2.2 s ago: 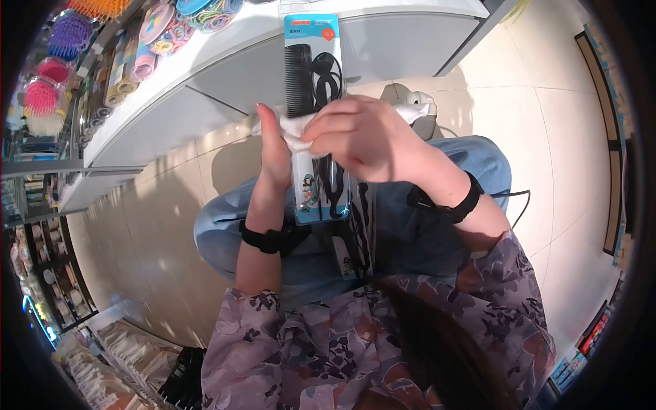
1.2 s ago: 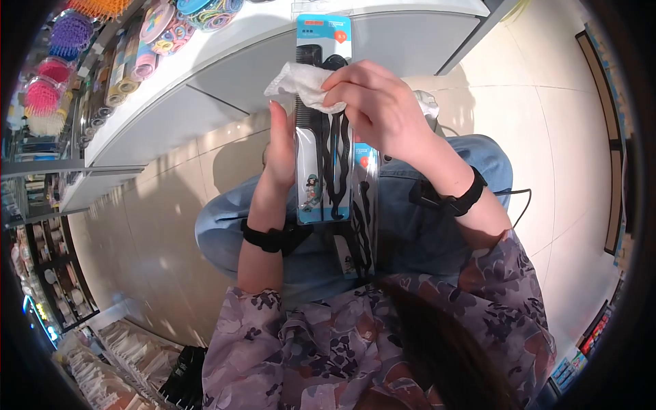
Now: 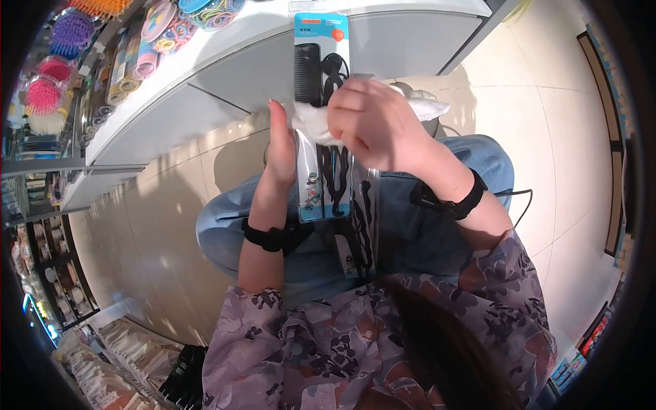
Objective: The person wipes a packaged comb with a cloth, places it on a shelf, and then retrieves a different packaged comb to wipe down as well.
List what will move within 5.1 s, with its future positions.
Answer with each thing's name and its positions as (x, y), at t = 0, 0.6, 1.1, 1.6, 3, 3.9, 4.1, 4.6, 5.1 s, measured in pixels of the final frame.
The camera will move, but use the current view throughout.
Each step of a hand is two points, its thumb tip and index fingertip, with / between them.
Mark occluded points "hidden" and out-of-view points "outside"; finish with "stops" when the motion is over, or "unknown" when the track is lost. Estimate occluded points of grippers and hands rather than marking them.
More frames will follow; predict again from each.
white cloth: (318, 123) (314, 130) (314, 131) (310, 132) (310, 123) (304, 109) (301, 112) (302, 113) (304, 135)
right hand: (351, 131)/(348, 128) (347, 141)/(349, 138) (348, 143)/(347, 138) (342, 149)/(343, 146) (347, 130)/(338, 127) (338, 136)/(330, 130) (338, 136)/(330, 129) (338, 139)/(330, 130) (336, 162)/(329, 157)

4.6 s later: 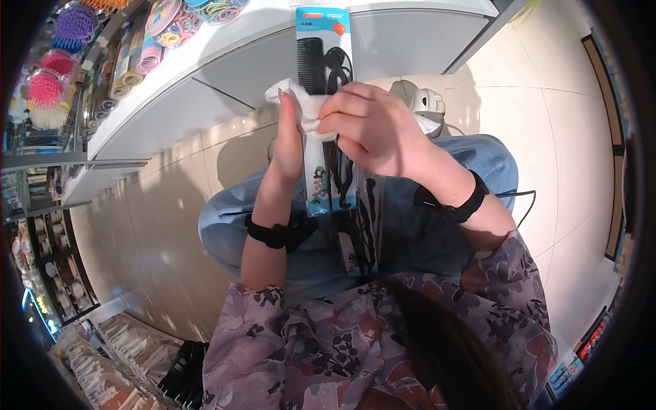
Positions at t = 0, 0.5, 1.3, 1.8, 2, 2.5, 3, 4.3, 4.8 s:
white cloth: (309, 109) (310, 130) (312, 125) (307, 141) (314, 117) (313, 123) (310, 122) stops
left hand: (276, 94)/(329, 79) (276, 91)/(335, 85) (275, 92)/(336, 83) (276, 91)/(334, 83) (277, 93)/(339, 89) (277, 92)/(332, 83) stops
right hand: (345, 135)/(337, 126) (343, 158)/(335, 153) (345, 142)/(342, 140) (339, 169)/(338, 165) (347, 138)/(343, 136) (347, 138)/(343, 136) (345, 150)/(340, 150) (342, 153)/(338, 151) (347, 149)/(336, 149)

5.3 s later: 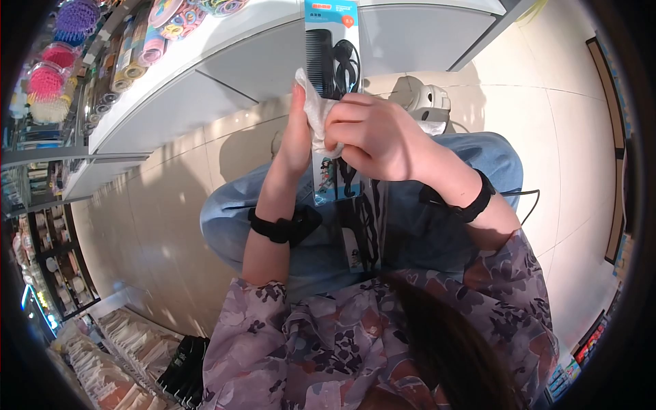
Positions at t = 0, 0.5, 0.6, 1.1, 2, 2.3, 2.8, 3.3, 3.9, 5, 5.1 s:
black comb set in blue and white package: (336, 105) (336, 105) (335, 105) (336, 104) (336, 104) (334, 104) (331, 104) (330, 104) (324, 100) (332, 104) (338, 101)
white cloth: (318, 113) (317, 112) (317, 112) (317, 111) (318, 112) (334, 80) (330, 82) (325, 101) (324, 103) (378, 74) (383, 83)
left hand: (288, 82)/(342, 75) (289, 82)/(341, 75) (290, 83)/(343, 76) (289, 83)/(342, 75) (290, 83)/(343, 78) (286, 83)/(344, 73) (276, 83)/(340, 72) (273, 83)/(333, 77) (272, 81)/(339, 78) (285, 85)/(333, 74) (306, 87)/(332, 74)
right hand: (352, 145)/(344, 143) (352, 145)/(344, 143) (352, 145)/(344, 143) (352, 145)/(344, 144) (352, 146)/(344, 144) (361, 112)/(353, 106) (359, 126)/(352, 120) (356, 145)/(348, 137) (349, 155)/(336, 146) (364, 84)/(374, 52) (358, 88)/(374, 51)

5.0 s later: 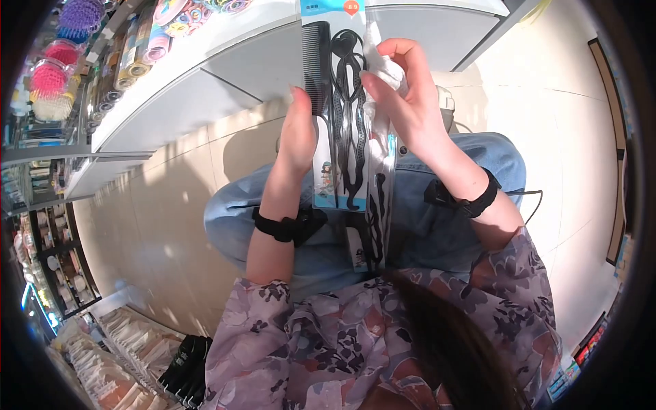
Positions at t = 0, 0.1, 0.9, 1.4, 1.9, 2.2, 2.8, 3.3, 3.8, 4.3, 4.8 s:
black comb set in blue and white package: (338, 102) (344, 100) (312, 114) (343, 115) (351, 121) (352, 117) (342, 104) (339, 103) (332, 114) (359, 130) (363, 143)
white cloth: (384, 74) (389, 82) (302, 111) (343, 69) (345, 78) (365, 64) (354, 78) (356, 72) (352, 84) (371, 47) (371, 39)
left hand: (292, 84)/(339, 73) (313, 85)/(338, 73) (257, 90)/(321, 56) (303, 99)/(357, 91) (328, 112)/(381, 117) (313, 105)/(383, 106) (281, 98)/(363, 79) (286, 94)/(361, 81) (285, 83)/(334, 65) (331, 95)/(384, 110) (345, 107)/(396, 126)
right hand: (371, 83)/(380, 51) (365, 87)/(381, 50) (349, 153)/(324, 146) (375, 111)/(358, 100) (382, 103)/(366, 90) (392, 89)/(378, 77) (382, 91)/(374, 81) (381, 87)/(372, 76) (369, 105)/(360, 85) (390, 73)/(383, 57) (388, 62)/(384, 41)

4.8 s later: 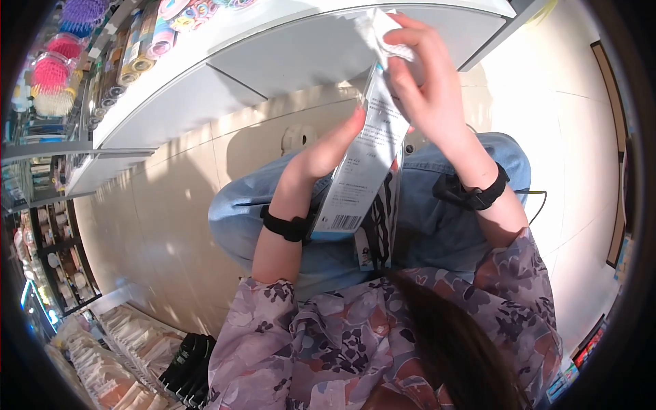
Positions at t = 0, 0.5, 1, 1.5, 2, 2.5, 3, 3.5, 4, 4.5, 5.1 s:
black comb set in blue and white package: (373, 140) (379, 144) (358, 123) (329, 112) (298, 111) (279, 107) (255, 113) (155, 121) hidden hidden hidden
white cloth: (383, 36) (409, 34) (321, 64) (314, 86) (320, 79) (323, 90) (345, 101) (355, 108) (357, 137) (367, 110) (364, 109)
left hand: (356, 104)/(406, 124) (362, 110)/(407, 130) (300, 82)/(364, 69) (263, 82)/(306, 53) (228, 109)/(246, 69) (213, 123)/(232, 84) (186, 132)/(215, 97) (288, 109)/(239, 80) unknown
right hand: (400, 60)/(397, 39) (421, 41)/(413, 21) (378, 94)/(336, 68) (372, 126)/(332, 105) (379, 113)/(340, 101) (372, 118)/(345, 108) (365, 146)/(347, 123) (373, 161)/(372, 135) (371, 163)/(369, 151) (382, 133)/(384, 125) (380, 129)/(384, 124)

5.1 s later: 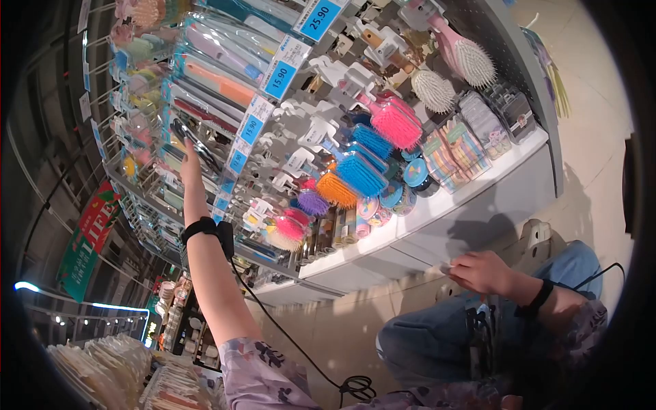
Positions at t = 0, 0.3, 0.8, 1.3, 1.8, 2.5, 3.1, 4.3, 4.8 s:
white cloth: (447, 270) (448, 260) (468, 215) (462, 218) (446, 240) (447, 260) (437, 247) (444, 267) (439, 253)
black comb set in blue and white package: (482, 333) (482, 333) (487, 329) (465, 305) (458, 266) (449, 255) (445, 256) (446, 252) hidden
left hand: (190, 141)/(187, 153) (258, 209)/(267, 201) (483, 296)/(475, 279) (438, 264)/(439, 266) (410, 242)/(422, 233) (415, 245)/(432, 227) (408, 248)/(430, 228) (403, 251)/(418, 231) unknown
right hand: (455, 277)/(457, 274) (458, 273)/(455, 268) (476, 225)/(474, 221) (470, 235)/(466, 226) (461, 258)/(455, 239) (467, 272)/(443, 267) (466, 266)/(450, 259) (465, 271)/(451, 266) (468, 264)/(452, 255)

